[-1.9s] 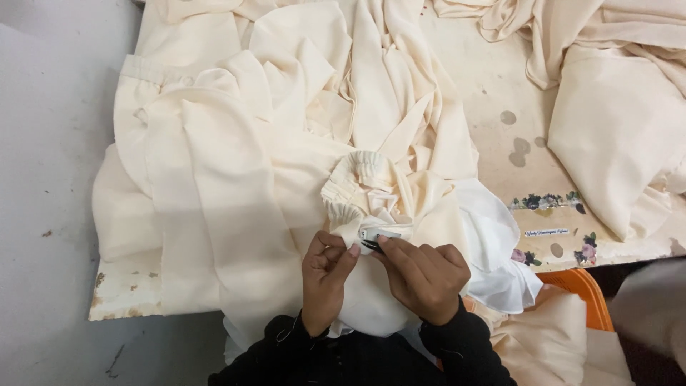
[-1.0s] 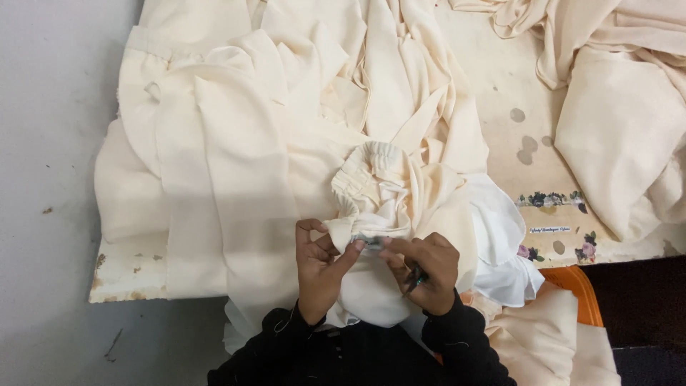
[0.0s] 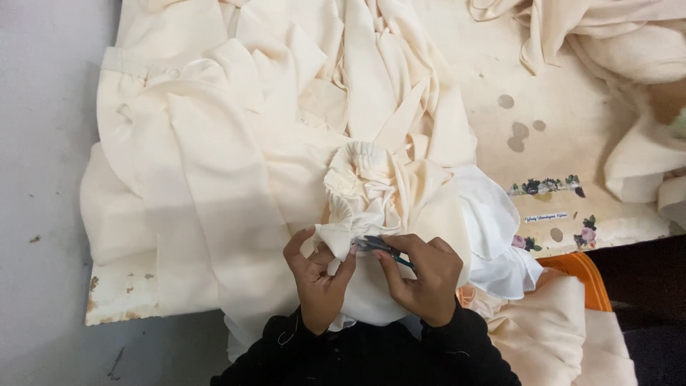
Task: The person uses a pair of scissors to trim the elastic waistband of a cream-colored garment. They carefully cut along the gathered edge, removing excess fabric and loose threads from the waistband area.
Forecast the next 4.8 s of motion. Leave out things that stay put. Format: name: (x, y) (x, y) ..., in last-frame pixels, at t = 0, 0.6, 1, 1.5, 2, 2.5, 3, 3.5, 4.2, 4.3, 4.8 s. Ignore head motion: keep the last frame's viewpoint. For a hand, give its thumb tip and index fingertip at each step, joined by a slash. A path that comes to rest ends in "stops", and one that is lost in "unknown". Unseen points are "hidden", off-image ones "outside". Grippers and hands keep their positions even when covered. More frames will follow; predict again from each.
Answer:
teal-handled thread snips: (384, 249) (382, 247) (377, 251) (390, 251) (392, 272) (420, 293) (365, 214) (371, 242) (404, 203) (342, 217) (361, 180)
cream garment with elastic waistband and white lining: (381, 225) (383, 224) (379, 225) (373, 226) (374, 228) (376, 242) (367, 268) (368, 295) (301, 265) (297, 263) (293, 255)
left hand: (354, 254)/(318, 231) (357, 253)/(316, 223) (349, 254)/(311, 225) (344, 257)/(307, 226) (347, 259)/(305, 220) (341, 260)/(300, 218) (313, 264)/(324, 246) (359, 259)/(373, 258) (202, 210)/(238, 171) (214, 218)/(250, 178) (223, 230)/(227, 224)
right hand: (375, 249)/(386, 241) (376, 247)/(386, 240) (365, 250)/(373, 242) (386, 244)/(367, 235) (382, 253)/(376, 247) (423, 281)/(413, 282) (361, 219)/(356, 207) (344, 254)/(345, 235) (349, 215)/(356, 184) (305, 231)/(304, 205) (329, 191)/(348, 179)

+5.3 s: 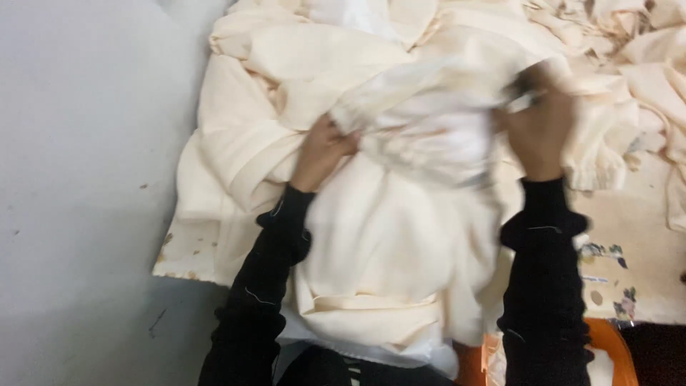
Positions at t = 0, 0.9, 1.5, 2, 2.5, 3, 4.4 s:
teal-handled thread snips: (521, 90) (448, 150) (461, 148) (461, 148) (469, 148) (446, 155) (450, 152)
cream garment with elastic waistband and white lining: (407, 193) (408, 204) (419, 200) (419, 203) (416, 203) (414, 206) (409, 206)
left hand: (364, 140)/(351, 111) (397, 127)/(395, 107) (410, 131)/(399, 134) (422, 155)/(400, 139) (418, 150)/(399, 134) (413, 154)/(398, 136) (409, 146)/(393, 121)
right hand: (501, 104)/(513, 86) (422, 153)/(431, 146) (442, 142)/(441, 140) (440, 143)/(443, 141) (448, 142)/(451, 135) (441, 153)/(450, 155) (432, 151)/(436, 142)

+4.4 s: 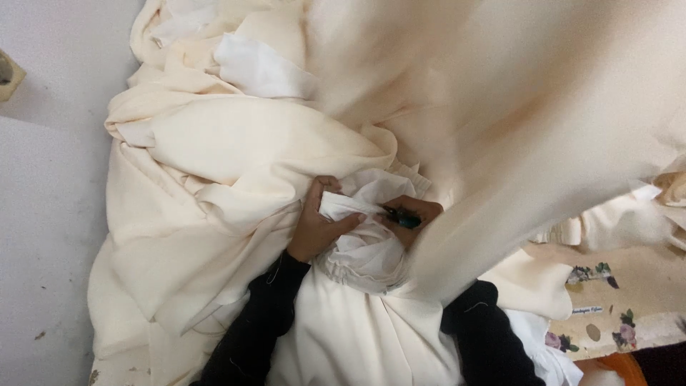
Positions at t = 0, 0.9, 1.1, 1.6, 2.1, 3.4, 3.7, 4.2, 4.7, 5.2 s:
teal-handled thread snips: (400, 216) outside (534, 93) (382, 237) (404, 219) (380, 217) (380, 216) (382, 235) (415, 229) (418, 215)
loose cream garment: (493, 107) (417, 33) (374, 48) stops
left hand: (353, 214)/(331, 185) (364, 214)/(354, 201) (358, 213)/(348, 200) (359, 211)/(350, 198) (357, 212)/(350, 198) (357, 214)/(348, 201) (357, 213)/(349, 201) (359, 211)/(350, 200) (352, 203)/(351, 195) (348, 201)/(351, 195)
right hand: (378, 217)/(382, 205) (590, 7)/outside (508, 97)/(517, 83) (393, 226)/(378, 215) (398, 229)/(397, 207) (389, 220)/(386, 212) (389, 219)/(386, 211) (379, 228)/(374, 212) (395, 234)/(397, 222) (412, 220)/(410, 208)

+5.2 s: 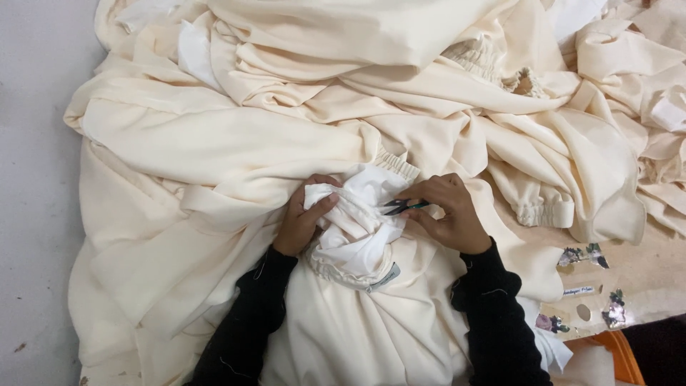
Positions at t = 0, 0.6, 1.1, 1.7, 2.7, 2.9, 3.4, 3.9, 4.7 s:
teal-handled thread snips: (405, 206) (409, 200) (429, 257) (399, 240) (395, 224) (394, 227) (406, 225) (401, 231) (384, 237)
cream garment with elastic waistband and white lining: (359, 279) (358, 278) (362, 288) (364, 290) (362, 288) (362, 289) (362, 288) (364, 288) (364, 295)
left hand: (333, 193)/(336, 186) (332, 194)/(334, 193) (337, 214)/(332, 220) (360, 235)/(343, 239) (353, 226)/(352, 213) (354, 228)/(353, 214) (356, 228)/(355, 211) (359, 228)/(358, 218) (349, 231)/(346, 242)
right hand: (399, 211)/(397, 198) (390, 216)/(390, 192) (400, 237)/(399, 238) (369, 237)/(378, 228) (394, 228)/(393, 216) (391, 229)/(390, 219) (388, 236)/(393, 213) (373, 234)/(372, 209) (392, 240)/(390, 227)

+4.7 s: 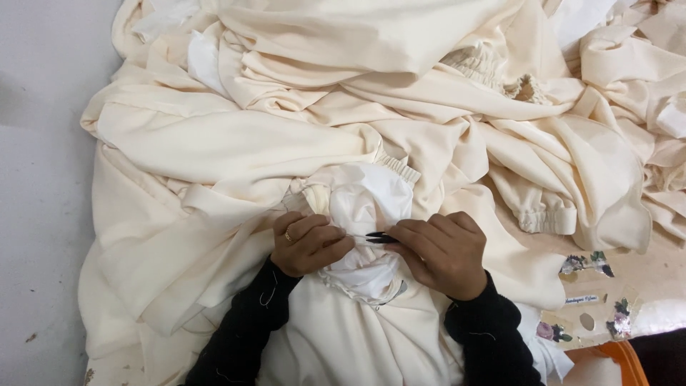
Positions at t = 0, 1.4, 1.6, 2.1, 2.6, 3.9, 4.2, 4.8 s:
teal-handled thread snips: (382, 237) (454, 251) (418, 241) (415, 255) (408, 239) (397, 247) (408, 237) (399, 256)
left hand: (349, 230)/(346, 241) (349, 228)/(352, 234) (341, 220)/(348, 223) (319, 218)/(323, 209) (344, 241)/(338, 247) (344, 244)/(344, 252) (357, 237)/(353, 238) (341, 215)/(327, 210)
right hand: (390, 239)/(388, 227) (428, 244)/(409, 239) (388, 247)/(382, 228) (393, 233)/(396, 231) (393, 247)/(398, 226) (382, 250)/(387, 241) (385, 247)/(391, 223) (374, 244)/(375, 233)

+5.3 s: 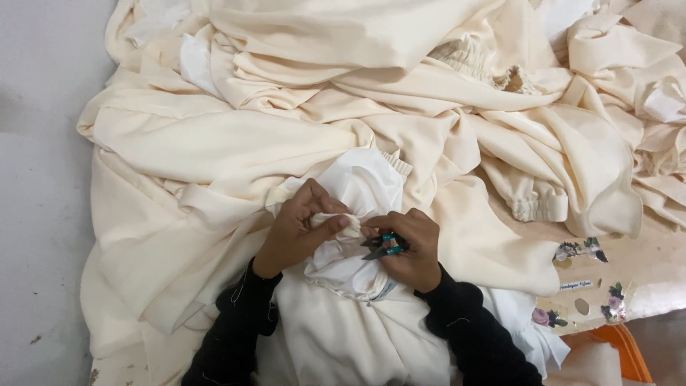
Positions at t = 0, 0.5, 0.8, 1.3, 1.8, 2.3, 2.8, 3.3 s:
teal-handled thread snips: (385, 246) (397, 223) (384, 226) (381, 235) (368, 232) (443, 222) (394, 296) (379, 224)
left hand: (346, 219)/(328, 214) (338, 214)/(314, 203) (334, 211)/(313, 202) (326, 210)/(307, 201) (321, 207)/(304, 200) (313, 189)/(299, 182) (305, 182)/(293, 173) (323, 209)/(329, 192)
right hand: (365, 232)/(367, 228) (384, 232)/(384, 213) (376, 229)/(376, 215) (376, 237)/(377, 225) (376, 232)/(377, 227) (411, 215)/(406, 213) (378, 308)/(376, 298) (356, 231)/(354, 228)

